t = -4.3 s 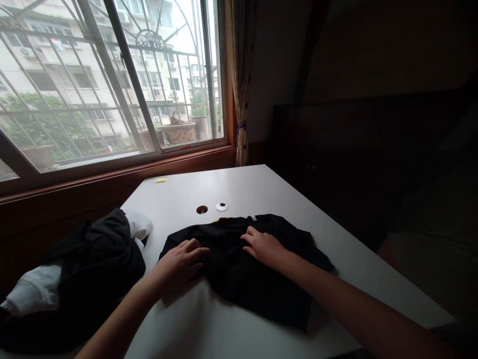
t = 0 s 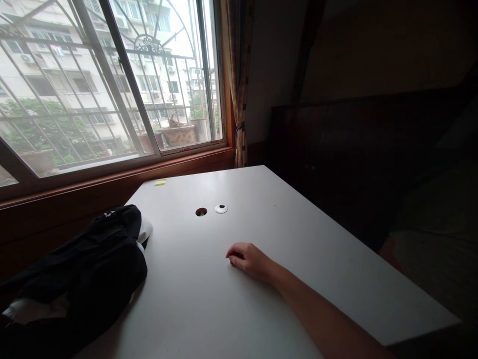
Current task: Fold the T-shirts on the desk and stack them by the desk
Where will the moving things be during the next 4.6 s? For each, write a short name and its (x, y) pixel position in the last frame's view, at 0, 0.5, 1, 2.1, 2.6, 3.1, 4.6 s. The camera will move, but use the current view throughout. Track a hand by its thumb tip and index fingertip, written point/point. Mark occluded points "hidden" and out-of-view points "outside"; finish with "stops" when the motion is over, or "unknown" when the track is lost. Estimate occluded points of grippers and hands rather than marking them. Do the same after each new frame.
right hand: (234, 260)/(227, 260) (234, 261)/(227, 261) (233, 260)/(227, 261) (199, 306)/(186, 274) (194, 330)/(169, 315) (195, 327)/(168, 297) (197, 343)/(170, 332)

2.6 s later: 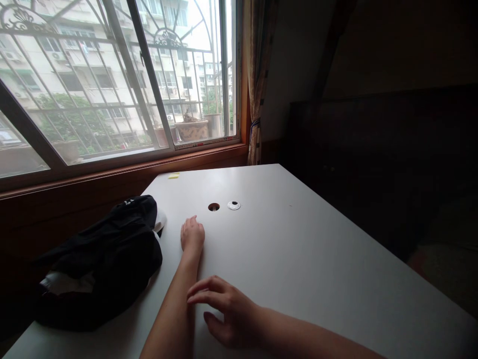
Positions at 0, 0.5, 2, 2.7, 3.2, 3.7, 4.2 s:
left hand: (196, 224)/(196, 217) (198, 225)/(197, 217) (186, 222)/(185, 218) (186, 223)/(185, 218) (191, 222)/(191, 217) unknown
right hand: (209, 321)/(185, 304) (208, 318)/(183, 286) (210, 334)/(185, 320) (213, 333)/(187, 318) (210, 334)/(188, 318) (215, 313)/(202, 312) (244, 262)/(234, 243)

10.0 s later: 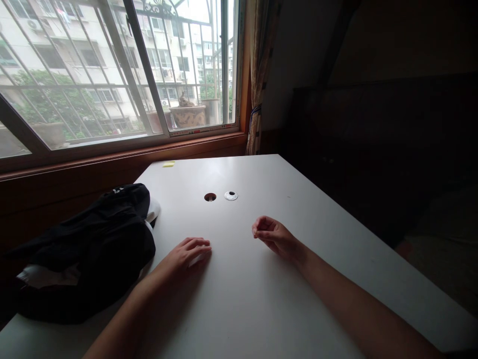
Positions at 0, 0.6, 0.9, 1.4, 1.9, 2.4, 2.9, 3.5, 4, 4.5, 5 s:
black T-shirt with white "Life" print: (99, 224) (99, 224) (99, 224) (99, 224) (99, 224) (99, 224) (105, 225) (166, 231) (245, 249) (246, 248) (252, 276)
left hand: (204, 260)/(214, 252) (204, 260)/(214, 253) (204, 259)/(214, 253) (205, 260)/(214, 253) (205, 260)/(214, 253) (175, 233)/(182, 221) (107, 224)/(107, 215) (212, 233)/(222, 228) (220, 237)/(229, 231) (219, 248)/(215, 222) (204, 235)/(209, 227)
right hand: (257, 235)/(259, 229) (255, 236)/(257, 230) (256, 235)/(257, 229) (255, 236)/(257, 230) (255, 231)/(256, 224) (256, 223)/(256, 224) (254, 227)/(251, 225) (250, 242)/(247, 219) (269, 234)/(268, 232) (274, 226)/(264, 217) (275, 238)/(270, 243)

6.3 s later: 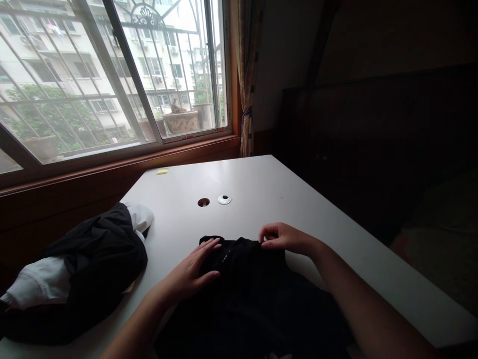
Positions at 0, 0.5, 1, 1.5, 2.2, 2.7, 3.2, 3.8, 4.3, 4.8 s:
black T-shirt with white "Life" print: (250, 304) (258, 295) (258, 299) (249, 292) (249, 298) (237, 264) (227, 235) (230, 260) (230, 262) (229, 256)
left hand: (218, 274)/(220, 241) (221, 281)/(214, 267) (212, 264)/(210, 266) (197, 241)/(194, 241) (181, 289)/(194, 261) unknown
right hand: (261, 247)/(260, 244) (275, 214)/(277, 215) (275, 237)/(271, 232) (283, 213)/(281, 214) (285, 230)/(271, 212) unknown

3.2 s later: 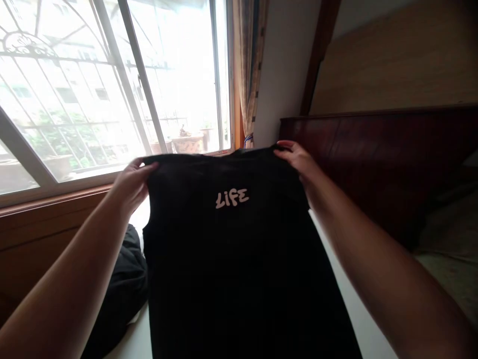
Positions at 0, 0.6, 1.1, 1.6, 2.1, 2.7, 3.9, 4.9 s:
black T-shirt with white "Life" print: (238, 264) (239, 291) (237, 292) (236, 287) (234, 286) (234, 283) (236, 285) (231, 273)
left hand: (159, 166)/(158, 161) (220, 284)/(227, 265) (210, 273)/(210, 253) (203, 245)/(199, 229) (200, 240)/(195, 230) (200, 232)/(192, 225) (205, 246)/(201, 234) (202, 228)/(201, 219)

